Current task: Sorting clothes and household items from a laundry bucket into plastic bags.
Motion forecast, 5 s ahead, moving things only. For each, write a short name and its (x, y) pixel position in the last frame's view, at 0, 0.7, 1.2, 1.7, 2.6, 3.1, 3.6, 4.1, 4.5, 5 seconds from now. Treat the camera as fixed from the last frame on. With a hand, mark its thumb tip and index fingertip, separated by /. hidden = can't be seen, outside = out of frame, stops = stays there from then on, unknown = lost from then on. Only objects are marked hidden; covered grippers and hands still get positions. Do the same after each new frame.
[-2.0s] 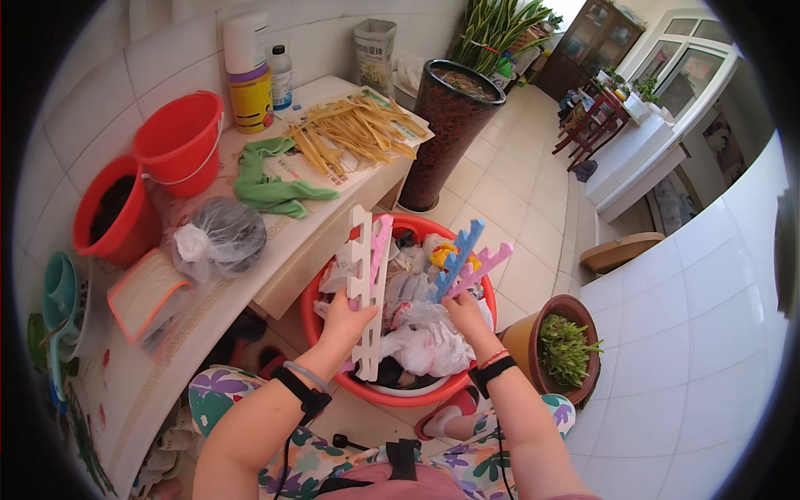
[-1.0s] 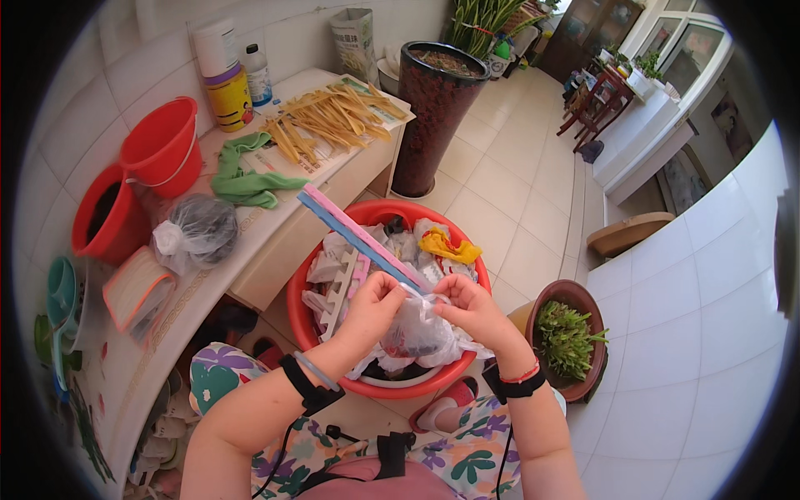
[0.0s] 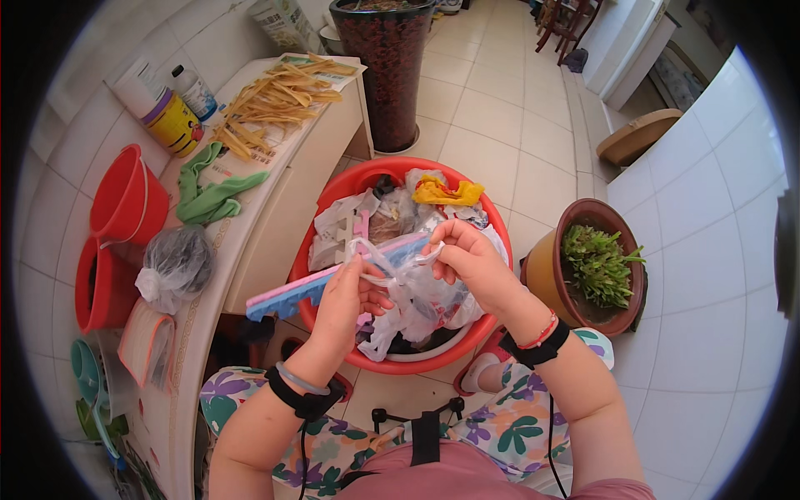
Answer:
blue and pink notched plastic strips: (328, 282) (339, 267) (380, 221) (406, 300) (377, 258) (385, 273) (447, 280) (437, 247) (441, 238) (435, 251)
clear plastic bag with red print: (416, 290) (408, 278) (411, 252) (419, 259) (414, 249) (419, 244) (447, 241) (449, 237) stops
left hand: (354, 257)/(377, 276) (394, 294)/(378, 272) (307, 254)/(323, 263) (343, 272)/(346, 279) (347, 301)/(358, 279) (374, 297)/(376, 275) (381, 312)/(382, 292) (427, 280)/(432, 259) (434, 278)/(437, 262) (458, 288)/(461, 273)
right hand: (438, 254)/(434, 248) (431, 285)/(428, 263) (530, 193)/(523, 195) (518, 215)/(503, 221) (502, 245)/(479, 252) (487, 258)/(482, 257) (524, 207)/(507, 204) (528, 229)/(511, 233) (520, 241)/(501, 244) (534, 228)/(518, 231)

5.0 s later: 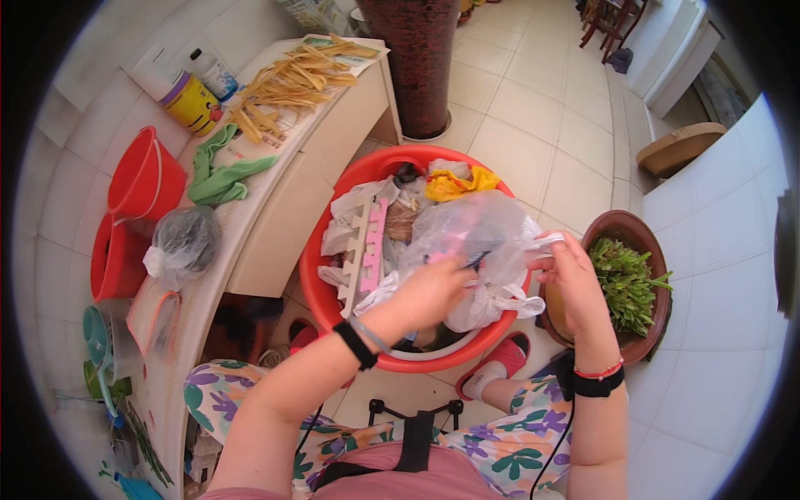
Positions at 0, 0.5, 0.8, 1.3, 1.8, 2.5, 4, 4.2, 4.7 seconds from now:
blue and pink notched plastic strips: (448, 250) (433, 275) (437, 269) (445, 274) (456, 272) hidden (424, 302) (438, 294) (441, 284)
white and pink notched plastic strips: (365, 250) (365, 250) (379, 237) (390, 246) (372, 225) (459, 279) (459, 313) (480, 317) (513, 336)
clear plastic bag with red print: (465, 234) (461, 240) (466, 237) (481, 240) (484, 240) (490, 237) (452, 261) (439, 266) (448, 282)
left hand: (467, 293)/(473, 277) (387, 280)/(351, 253) (383, 283)/(355, 249) (371, 283)/(365, 261) (370, 259)/(357, 225) (436, 302)/(430, 255) (320, 177)/(331, 174) (333, 180)/(361, 199) (397, 186)/(440, 195)
right hand: (555, 240)/(538, 241) (561, 230)/(545, 225) (564, 231)/(550, 221) (566, 227)/(560, 218) (572, 230)/(558, 214) (538, 245)/(540, 211) (559, 220)/(556, 192) (509, 277)/(502, 208) (449, 309)/(451, 248)

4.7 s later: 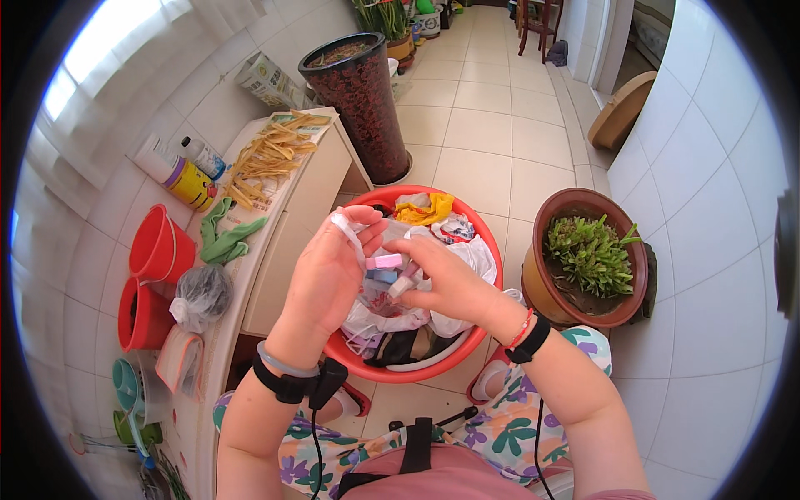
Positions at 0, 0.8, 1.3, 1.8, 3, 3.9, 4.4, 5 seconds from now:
blue and pink notched plastic strips: (385, 275) (360, 277) (347, 277) hidden hidden hidden hidden hidden
white and pink notched plastic strips: (392, 269) (375, 278) (366, 282) (375, 283) hidden hidden hidden hidden
clear plastic bag with red print: (390, 272) (375, 278) (372, 278) (369, 273) (378, 293) (373, 297) (374, 303) (376, 306)
left hand: (335, 212)/(366, 212) (336, 270)/(334, 254) (298, 260)/(312, 256) (312, 269)/(318, 243) (322, 271)/(324, 277) (326, 279)/(340, 264) (343, 289)/(353, 273) (340, 289)/(340, 284)
right hand: (403, 298)/(392, 251) (361, 307)/(355, 271) (351, 300)/(338, 262) (368, 253)/(340, 217) (358, 259)/(358, 269) (353, 272)/(336, 256) (352, 278)/(344, 265) (355, 290)/(360, 282)

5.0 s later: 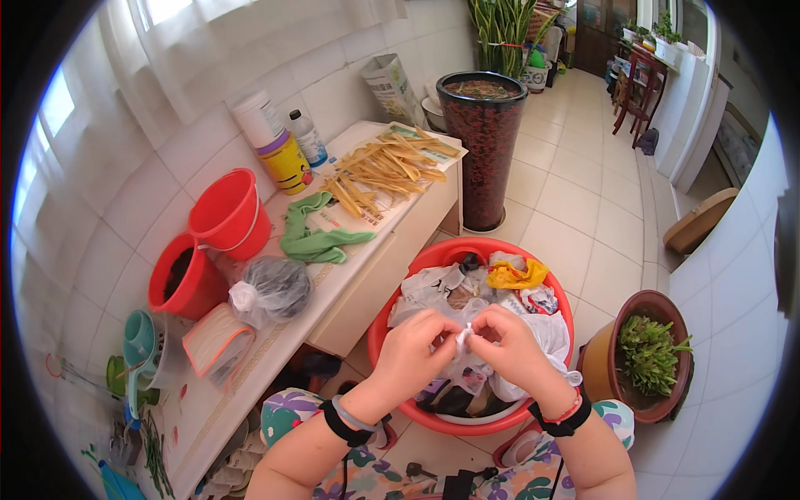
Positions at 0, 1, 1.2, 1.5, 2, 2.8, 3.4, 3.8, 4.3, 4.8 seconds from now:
blue and pink notched plastic strips: hidden (469, 284) (449, 317) (443, 280) (452, 229) (165, 400) (170, 416) (165, 409) hidden hidden
white and pink notched plastic strips: hidden (479, 300) (470, 305) (473, 282) (488, 235) (188, 396) (187, 415) (181, 414) hidden hidden
clear plastic bag with red print: (465, 356) (473, 300) (466, 303) (462, 284) (474, 236) (176, 401) (180, 416) stops
left hand: (457, 338)/(457, 332) (425, 304)/(428, 306) (421, 296)/(456, 311) (447, 331)/(444, 296) (450, 333)/(431, 280) (205, 473)/(176, 460) (180, 463)/(154, 450) (148, 449)/(127, 435) (456, 359)/(465, 337) (448, 366)/(452, 353)
right hand: (470, 341)/(474, 334) (537, 276)/(529, 280) (498, 330)/(500, 342) (492, 326)/(491, 320) (476, 331)/(479, 283) (509, 318)/(504, 306) (510, 333)/(507, 318) (524, 311)/(523, 296) (525, 306)/(522, 290) (536, 314)/(538, 293)

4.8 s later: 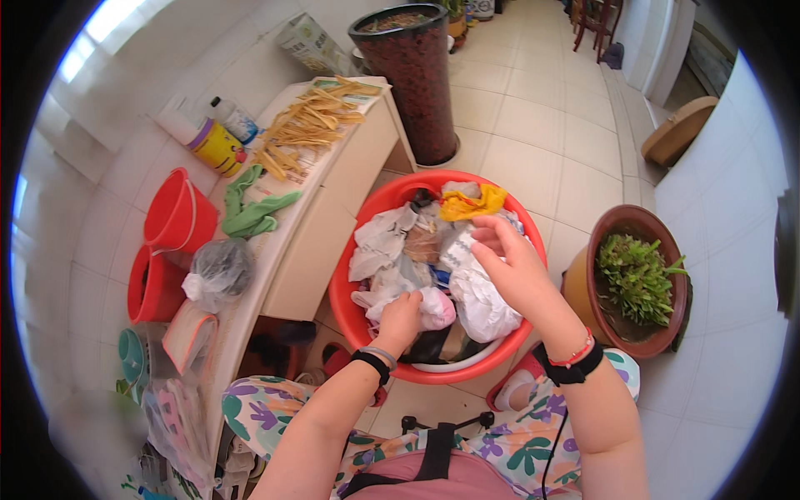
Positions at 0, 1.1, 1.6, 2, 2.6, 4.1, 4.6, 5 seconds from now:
small crumpled white and pink plastic bag: (428, 307) (371, 328) (470, 397) (451, 398) stops
large white plastic bag: (482, 294) (482, 294) (482, 294) (494, 276) (455, 320) (454, 310) stops
left hand: (417, 315)/(418, 300) (359, 346)/(361, 341) (471, 394)/(476, 377) (485, 323)/(489, 311) (424, 326)/(432, 320) (426, 351)/(430, 321) (392, 335)/(395, 323) (403, 345)/(421, 327)
right hand: (476, 249)/(478, 224) (510, 216)/(508, 200) (530, 214)/(527, 198) (525, 212)/(525, 195) (455, 310)/(457, 299) (477, 338)/(473, 313) (503, 293)/(499, 287) (487, 287)/(487, 287)

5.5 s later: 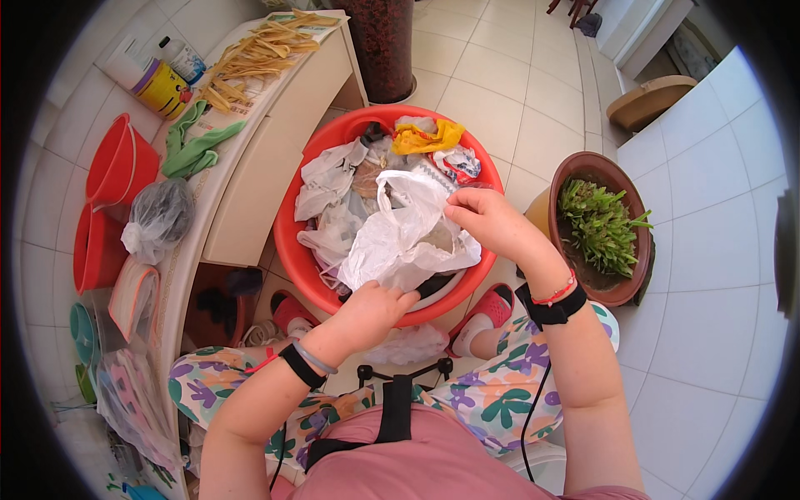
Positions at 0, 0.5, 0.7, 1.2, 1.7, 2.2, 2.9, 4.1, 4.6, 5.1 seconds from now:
large white plastic bag: (408, 240) (398, 245) (400, 249) (386, 246) (365, 209) (393, 184) (389, 227) (387, 250) (384, 236) (372, 252)
left hand: (390, 316)/(413, 300) (405, 297)/(414, 265) (403, 318)/(414, 289) (357, 276)/(359, 262) (319, 236)/(290, 201) (358, 253)/(317, 206) (369, 255)/(370, 242) (412, 221)/(424, 209) (435, 254)/(431, 219) (399, 245)/(400, 233)
right hand: (450, 213)/(449, 214) (434, 221)/(435, 224) (441, 215)/(443, 217) (437, 271)/(433, 224) (417, 226)/(413, 212) (453, 182)/(430, 174) (457, 190)/(439, 188) (438, 263)/(428, 225) (422, 242)/(410, 215) (406, 282)/(393, 243)

